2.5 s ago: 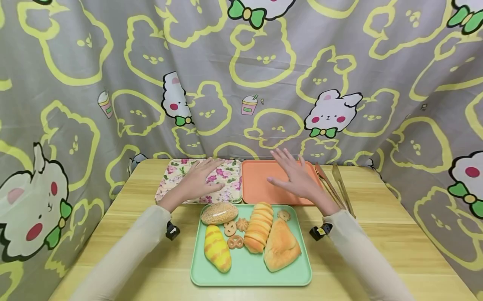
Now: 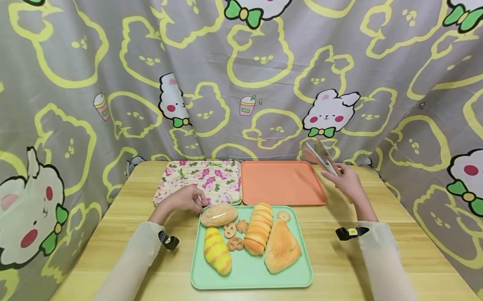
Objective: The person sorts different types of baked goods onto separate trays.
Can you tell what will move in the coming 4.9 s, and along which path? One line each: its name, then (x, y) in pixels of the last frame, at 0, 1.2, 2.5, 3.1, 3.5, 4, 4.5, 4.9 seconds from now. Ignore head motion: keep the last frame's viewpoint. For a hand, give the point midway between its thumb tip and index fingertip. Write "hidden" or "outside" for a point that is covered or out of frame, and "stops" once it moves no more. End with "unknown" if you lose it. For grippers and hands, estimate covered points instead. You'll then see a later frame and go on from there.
metal tongs: (323, 159) (250, 201) (250, 198) (285, 164) (298, 159) (314, 157) (319, 165) (319, 170)
oval seeded bread roll: (219, 215) (219, 215) (218, 204) (249, 155) (265, 147) (290, 146) (298, 156) (299, 163)
right hand: (329, 169) (263, 203) (262, 201) (299, 171) (313, 164) (327, 165) (330, 172) (332, 178)

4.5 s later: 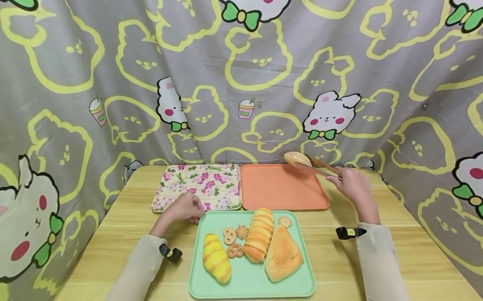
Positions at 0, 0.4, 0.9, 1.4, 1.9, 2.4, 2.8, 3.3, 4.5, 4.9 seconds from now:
metal tongs: (320, 168) (320, 173) (321, 174) (321, 174) (319, 163) (287, 175) (252, 209) (249, 223) (282, 198) (281, 198)
oval seeded bread roll: (298, 160) (300, 166) (300, 169) stops
right hand: (332, 176) (333, 181) (334, 184) (335, 182) (330, 172) (299, 180) (266, 210) (262, 219) (294, 193) (294, 194)

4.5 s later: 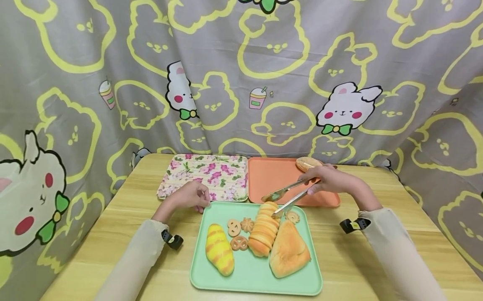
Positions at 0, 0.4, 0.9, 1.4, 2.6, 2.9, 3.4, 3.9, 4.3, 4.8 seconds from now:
metal tongs: (291, 193) (290, 193) (292, 190) (297, 167) (306, 165) (305, 165) (305, 165) (307, 166) (307, 163) (304, 154)
long orange ridged bread: (265, 229) (264, 230) (264, 224) (258, 183) (270, 166) stops
right hand: (304, 189) (304, 189) (310, 184) (320, 165) (322, 167) (323, 169) (318, 169) (317, 171) (318, 169) (315, 161)

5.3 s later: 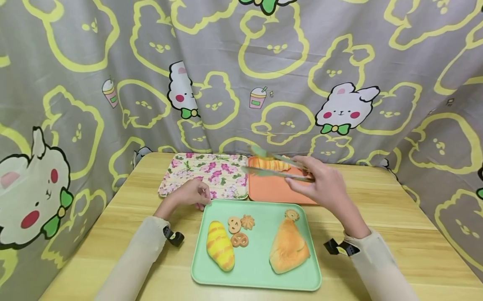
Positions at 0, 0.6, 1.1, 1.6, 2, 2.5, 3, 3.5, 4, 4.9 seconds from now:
metal tongs: (277, 166) (251, 212) (243, 232) (253, 228) (255, 230) (257, 226) (253, 227) (253, 225) (272, 189) (321, 167)
yellow striped croissant: (220, 246) (220, 246) (220, 246) (224, 238) (220, 240) (219, 238) (221, 238) (221, 235) (233, 188) (294, 164)
right hand: (291, 171) (261, 213) (254, 232) (264, 228) (266, 229) (268, 225) (262, 227) (263, 225) (285, 192) (336, 170)

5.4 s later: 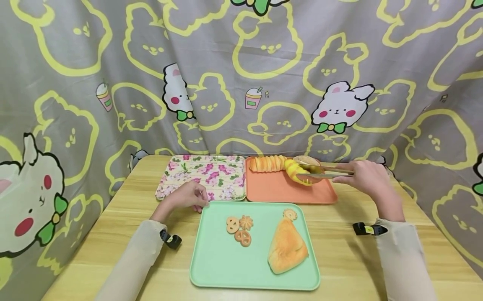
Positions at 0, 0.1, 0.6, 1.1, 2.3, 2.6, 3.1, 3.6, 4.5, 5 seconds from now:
metal tongs: (323, 171) (323, 172) (325, 173) (325, 175) (305, 163) (299, 184) (303, 217) (300, 220) (295, 196) (301, 164)
triangular golden pastry: (288, 248) (288, 248) (288, 248) (288, 248) (288, 248) (288, 248) (288, 248) (286, 249) (275, 218) (269, 174)
right hand: (336, 174) (336, 175) (338, 176) (337, 177) (322, 165) (314, 182) (317, 211) (312, 214) (310, 191) (319, 166)

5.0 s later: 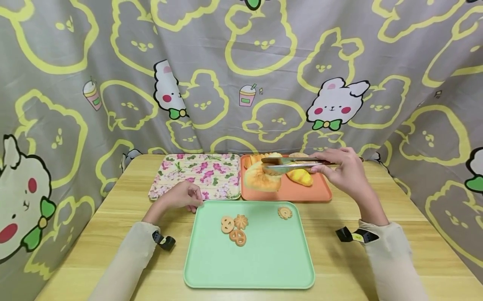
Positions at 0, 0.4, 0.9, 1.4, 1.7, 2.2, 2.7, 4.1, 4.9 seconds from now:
metal tongs: (296, 163) (298, 157) (292, 162) (292, 166) (292, 167) (292, 169) (288, 170) (288, 171) (256, 196)
triangular golden pastry: (263, 174) (266, 163) (263, 168) (265, 174) (266, 176) stops
right hand: (314, 164) (314, 158) (304, 163) (303, 167) (304, 168) (301, 170) (296, 172) (295, 176) (268, 199)

